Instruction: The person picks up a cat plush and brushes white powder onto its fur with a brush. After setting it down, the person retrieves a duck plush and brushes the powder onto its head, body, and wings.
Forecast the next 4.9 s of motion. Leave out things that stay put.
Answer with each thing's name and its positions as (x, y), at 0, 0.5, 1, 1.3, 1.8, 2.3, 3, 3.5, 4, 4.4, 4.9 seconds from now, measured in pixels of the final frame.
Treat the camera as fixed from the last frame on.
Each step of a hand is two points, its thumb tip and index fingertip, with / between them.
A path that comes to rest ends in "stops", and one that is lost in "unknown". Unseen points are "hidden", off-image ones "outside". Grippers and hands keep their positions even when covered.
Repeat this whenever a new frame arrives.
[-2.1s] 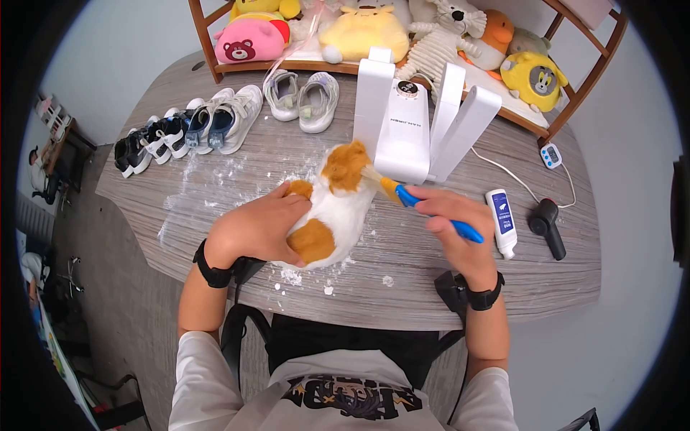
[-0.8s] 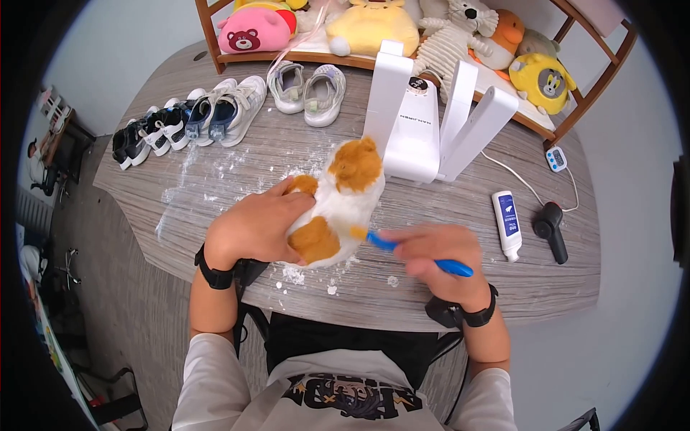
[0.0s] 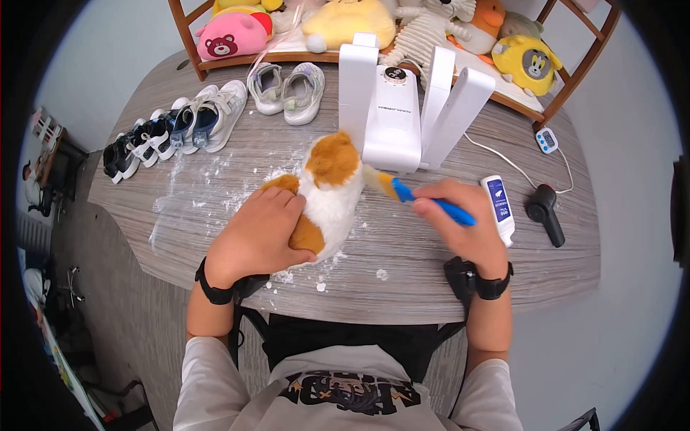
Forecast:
blue-handled brush: (413, 196) (377, 248) (373, 255) (410, 246) (361, 285) (352, 294) (371, 256) (375, 262) (369, 246) (416, 212) (397, 214)
left hand: (308, 256)/(303, 206) (304, 257)/(301, 206) (304, 257)/(300, 205) (308, 247)/(298, 206) (301, 235)/(295, 210) (301, 236)/(296, 211) (303, 234)/(297, 212) (302, 234)/(296, 213) (299, 231)/(293, 214) (312, 244)/(295, 217) (316, 247)/(295, 213)
right hand: (416, 206)/(417, 199) (379, 259)/(379, 252) (372, 270)/(375, 262) (412, 253)/(412, 245) (364, 299)/(366, 289) (356, 295)/(358, 292) (364, 266)/(373, 265) (372, 273)/(377, 270) (369, 260)/(370, 258) (417, 212)/(420, 217) (390, 211)/(398, 220)

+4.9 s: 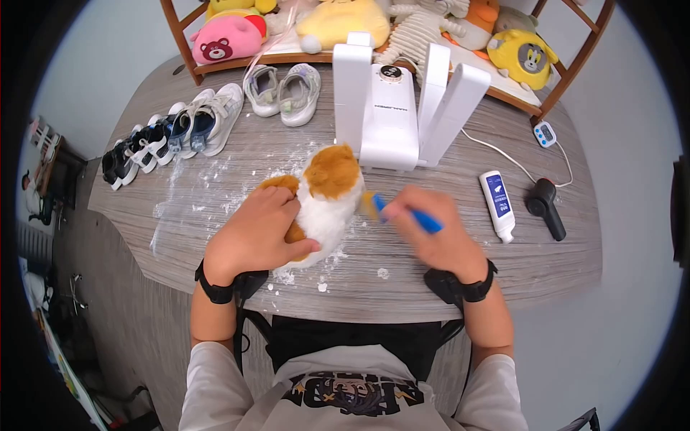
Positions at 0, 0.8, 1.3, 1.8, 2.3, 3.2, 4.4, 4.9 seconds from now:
blue-handled brush: (396, 212) (392, 224) (400, 206) (387, 241) (397, 212) (384, 220) (394, 210) (414, 222)
right hand: (388, 210)/(397, 218) (389, 214)/(398, 220) (416, 221)/(412, 207) (387, 259)/(391, 240) (404, 220)/(416, 219) (381, 245)/(395, 237) (395, 229)/(401, 220) (407, 220)/(414, 223)

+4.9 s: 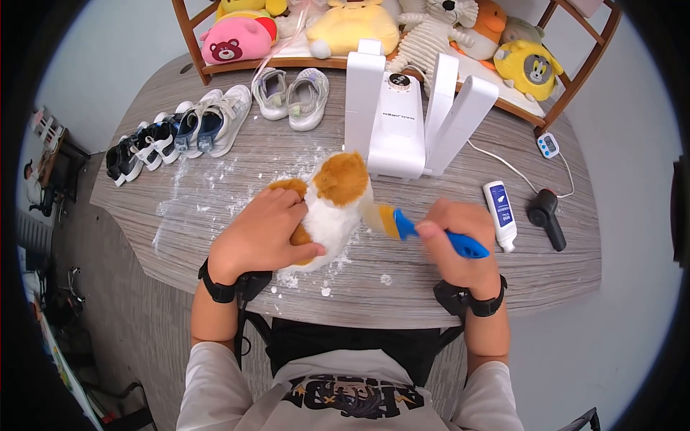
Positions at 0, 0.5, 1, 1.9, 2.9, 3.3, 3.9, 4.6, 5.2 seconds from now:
orange and white cat plush: (325, 211) (324, 212) (324, 211) (324, 212) (331, 238) (330, 237) (350, 228) (358, 221) (360, 217)
blue-handled brush: (420, 230) (435, 177) (437, 187) (432, 186) (434, 187) (420, 197) (397, 199) (401, 216) (417, 206)
left hand: (319, 252)/(299, 219) (318, 254)/(302, 218) (319, 253)/(301, 218) (322, 254)/(301, 219) (306, 241)/(301, 233) (295, 216)/(317, 173) (314, 213)/(314, 169) (307, 217)/(316, 174) (324, 216)/(326, 175)
right hand: (415, 228)/(421, 231) (467, 174)/(450, 177) (448, 168)/(435, 180) (470, 168)/(450, 180) (456, 176)/(442, 181) (420, 183)/(419, 189) (412, 189)/(405, 198) (408, 200)/(406, 209) (430, 189)/(428, 206)

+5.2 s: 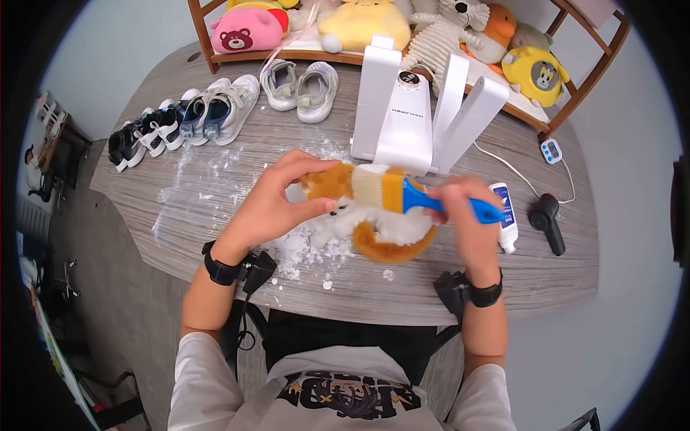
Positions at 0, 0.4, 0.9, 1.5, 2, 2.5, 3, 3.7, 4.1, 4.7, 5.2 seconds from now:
blue-handled brush: (426, 201) (421, 219) (437, 221) (409, 247) (372, 247) (372, 261) (349, 277) (344, 280) (343, 277) (361, 265) (377, 272)
right hand: (440, 185)/(437, 202) (441, 201)/(432, 217) (432, 214)/(433, 222) (402, 247)/(417, 252) (371, 260)/(384, 260) (363, 286)/(371, 276) (346, 301)/(353, 287) (361, 299)/(342, 284) (355, 309)/(340, 296) (377, 288)/(362, 274) (387, 300)/(374, 288)

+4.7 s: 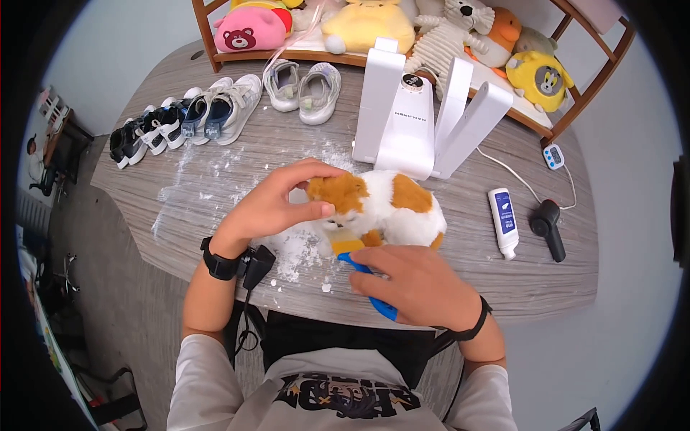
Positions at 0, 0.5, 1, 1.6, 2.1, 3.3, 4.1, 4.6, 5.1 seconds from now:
blue-handled brush: (360, 269) (376, 276) (375, 260) (386, 265) (354, 257) (405, 269) (421, 220) (393, 268) (441, 220)
left hand: (333, 213)/(342, 176) (328, 211)/(342, 173) (325, 193)/(342, 169) (327, 224)/(342, 166) (325, 228)/(340, 171) (332, 233)/(342, 171) stops
right hand: (376, 293)/(361, 279) (385, 305)/(373, 293) (388, 285)/(383, 274) (394, 289)/(388, 279) (372, 285)/(361, 272) (413, 273)/(414, 266) (414, 232)/(421, 226) (393, 280)/(394, 274) (434, 237)/(432, 232)

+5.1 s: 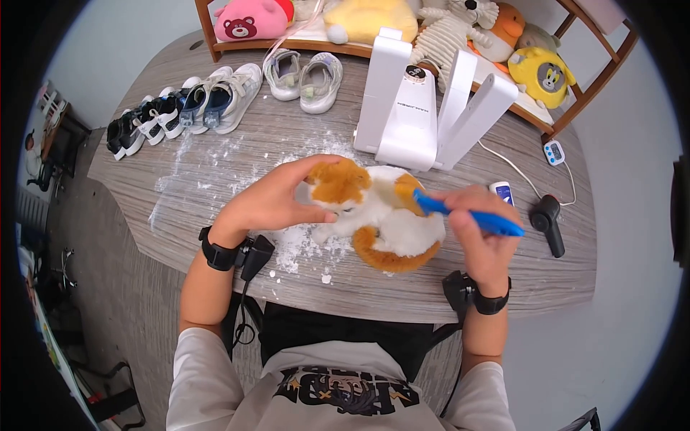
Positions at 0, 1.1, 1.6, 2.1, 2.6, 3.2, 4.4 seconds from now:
blue-handled brush: (446, 210) (429, 235) (437, 203) (436, 250) (433, 213) (413, 226) (403, 239)
right hand: (439, 227)/(437, 222) (442, 233)/(432, 229) (442, 219)/(446, 209) (436, 249)/(430, 248) (448, 216)/(445, 209) (421, 240)/(422, 229) (408, 257)/(407, 243)

